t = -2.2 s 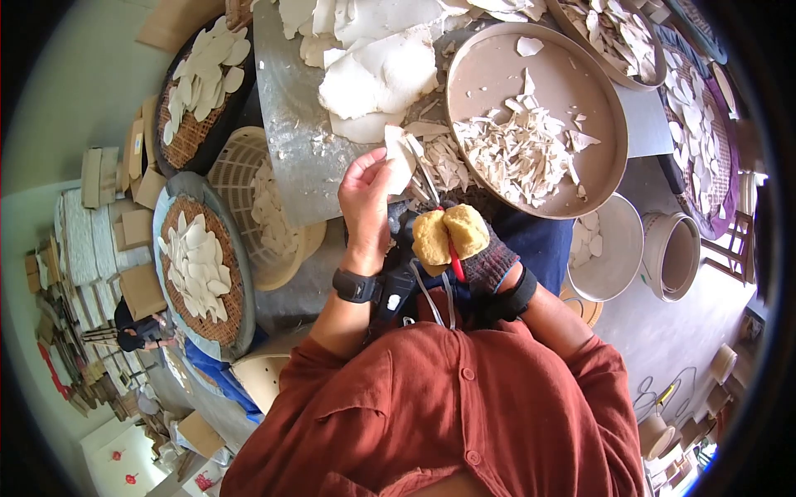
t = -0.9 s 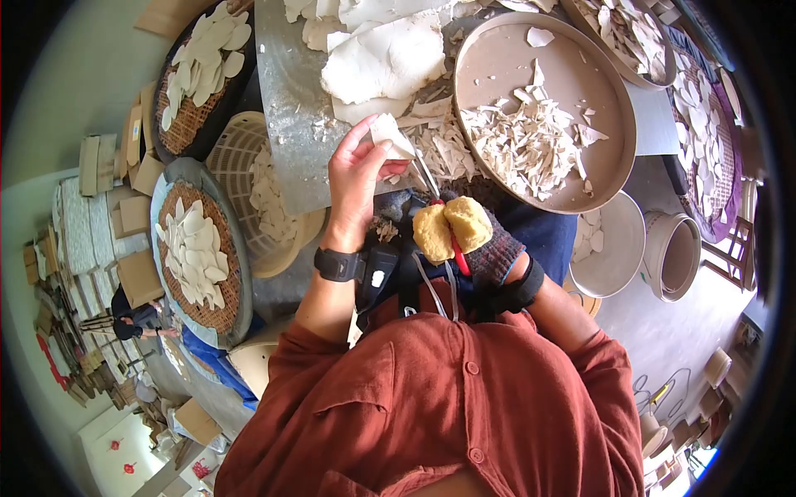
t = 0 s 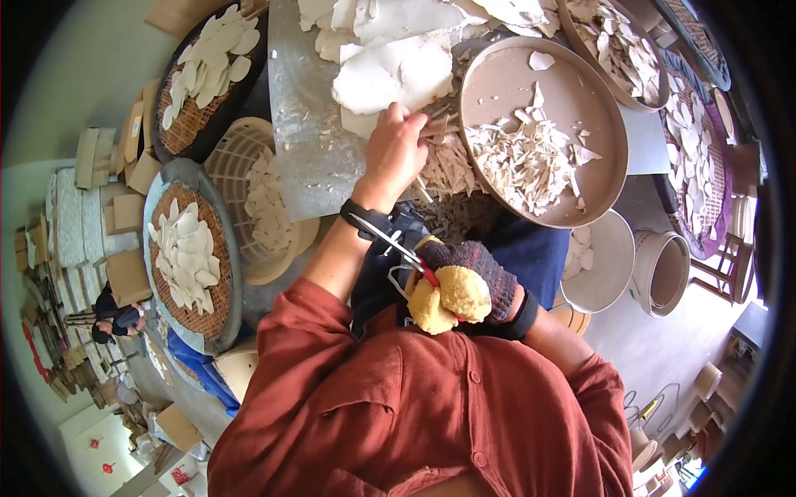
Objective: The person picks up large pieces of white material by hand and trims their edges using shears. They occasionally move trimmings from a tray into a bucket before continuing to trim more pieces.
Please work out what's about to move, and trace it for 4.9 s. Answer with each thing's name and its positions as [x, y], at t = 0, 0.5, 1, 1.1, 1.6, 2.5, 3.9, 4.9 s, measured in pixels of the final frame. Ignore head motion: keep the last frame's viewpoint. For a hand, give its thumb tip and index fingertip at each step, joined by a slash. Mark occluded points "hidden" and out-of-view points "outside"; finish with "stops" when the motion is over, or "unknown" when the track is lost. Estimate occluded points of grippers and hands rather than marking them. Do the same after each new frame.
shears with yellow padded handles: [425, 273] [430, 269] [432, 268] [433, 268] [444, 269] [439, 270] [470, 212] [453, 208]
small white slice: [420, 184] [396, 145] hidden hidden hidden hidden hidden hidden
large oblong white slice: [393, 73] [393, 73] [393, 73] [393, 73] [393, 73] [389, 52] [384, 166] [374, 168]
left hand: [417, 137]/[422, 119] [401, 163]/[407, 162] [321, 135]/[321, 128] [324, 137]/[324, 134] [355, 159]/[336, 137] [394, 86]/[378, 56] [371, 209]/[342, 166] [356, 202]/[326, 165]
right hand: [430, 278]/[421, 260] [429, 282]/[426, 264] [432, 278]/[427, 265] [432, 278]/[428, 265] [438, 277]/[435, 260] [439, 288]/[438, 267] [461, 226]/[446, 221] [434, 236]/[428, 219]

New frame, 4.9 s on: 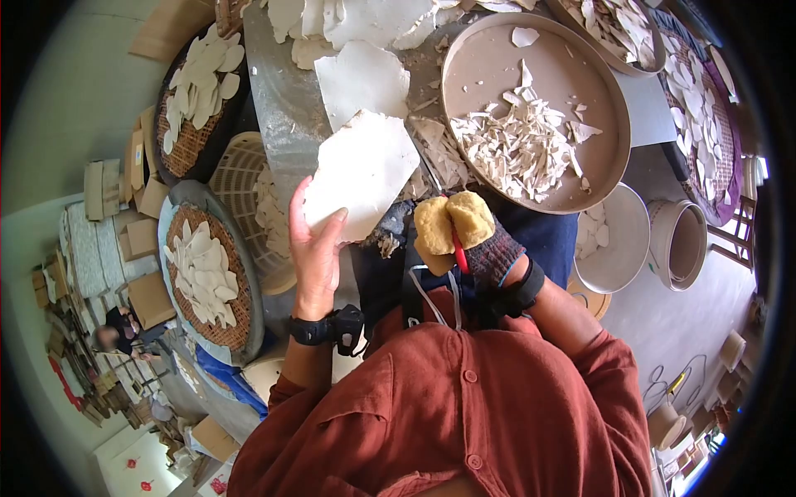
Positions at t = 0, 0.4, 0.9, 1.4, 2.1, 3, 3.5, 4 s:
large oblong white slice: [362, 174] [358, 176] [360, 176] [342, 165] [347, 168] [337, 171] [339, 179] [353, 168]
left hand: [344, 214]/[312, 179] [333, 213]/[307, 173] [323, 205]/[301, 173] [350, 183]/[358, 173] [353, 193]/[336, 177] [342, 199]/[329, 178] [351, 200]/[345, 183] [357, 192]/[331, 168]
right hand: [428, 238]/[422, 220] [446, 215]/[429, 219] [435, 223]/[424, 217] [427, 237]/[421, 214] [442, 236]/[439, 205] [434, 239]/[429, 217] [463, 217]/[438, 217] [445, 228]/[434, 224]

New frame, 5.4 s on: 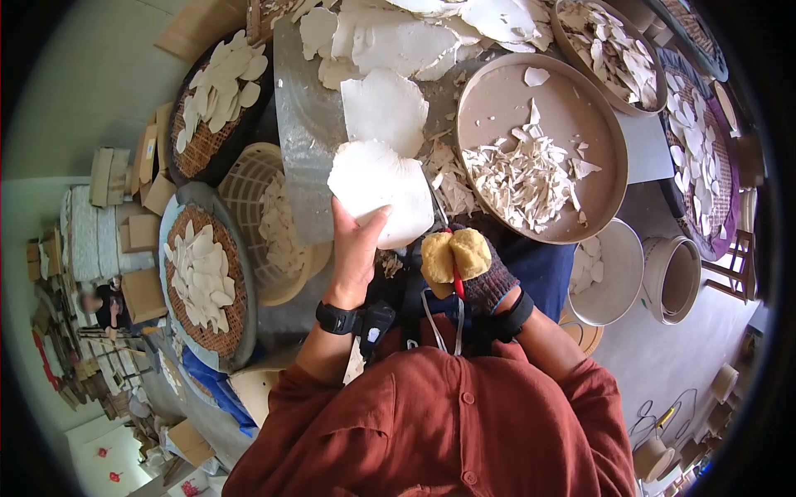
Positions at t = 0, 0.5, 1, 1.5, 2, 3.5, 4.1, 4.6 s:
shears with yellow padded handles: [449, 240] [448, 245] [450, 251] [456, 257] [444, 257] [451, 253] [465, 227] [458, 230]
large oblong white slice: [381, 191] [374, 186] [376, 188] [350, 195] [357, 191] [375, 177] [379, 196] [389, 201]
left hand: [388, 209]/[360, 179] [375, 206]/[343, 164] [373, 202]/[351, 161] [335, 194]/[340, 190] [345, 193]/[351, 192] [371, 215]/[341, 171] [372, 233]/[341, 187] [371, 238]/[340, 196]
right hand: [442, 251]/[432, 250] [455, 252]/[437, 249] [452, 267]/[438, 257] [459, 275]/[447, 263] [430, 289]/[428, 277] [444, 284]/[442, 263] [464, 232]/[447, 231] [437, 253]/[434, 236]

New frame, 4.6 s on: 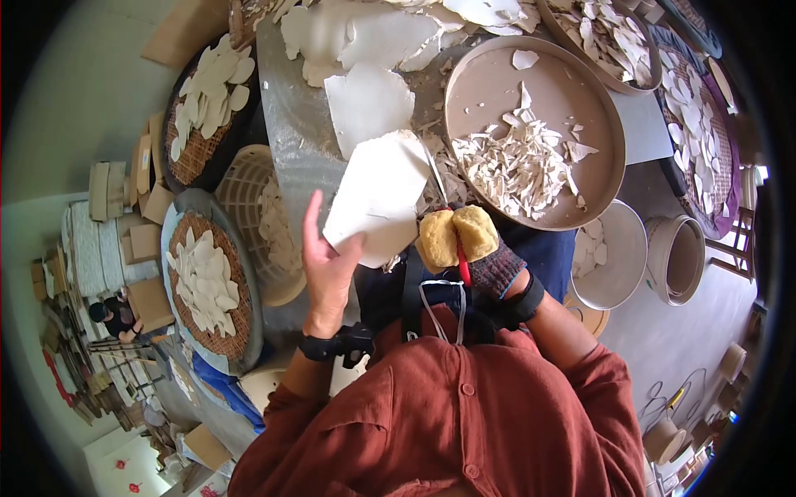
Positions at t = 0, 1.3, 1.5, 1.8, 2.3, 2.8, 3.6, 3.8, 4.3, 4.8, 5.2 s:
shears with yellow padded handles: [451, 222] [451, 227] [450, 225] [450, 236] [448, 238] [461, 254] [439, 285] [436, 290] [469, 235] [504, 241] [513, 249]
large oblong white slice: [378, 198] [366, 191] [371, 195] [358, 186] [380, 234] [251, 160] hidden hidden hidden hidden hidden
large white slice with one straight edge: [369, 106] [369, 106] [369, 106] [369, 106] [369, 106] [369, 106] [369, 106] [359, 107] [358, 173] [430, 171] [448, 154]
left hand: [362, 236]/[329, 196] [351, 217]/[315, 176] [347, 213]/[315, 175] [331, 197]/[301, 179] [359, 210]/[365, 185] [227, 177]/[228, 161] [391, 163]/[364, 136] [393, 144]/[349, 111] [338, 211]/[323, 182] [385, 199]/[359, 161] [392, 173]/[367, 124]
right hand: [431, 247]/[427, 230] [444, 240]/[430, 235] [455, 232]/[438, 230] [440, 259]/[436, 252] [463, 236]/[446, 232] [456, 286]/[452, 264] [439, 308]/[433, 284] [438, 317]/[428, 284] [477, 239]/[459, 244] [513, 247]/[492, 244] [510, 273]/[500, 259]

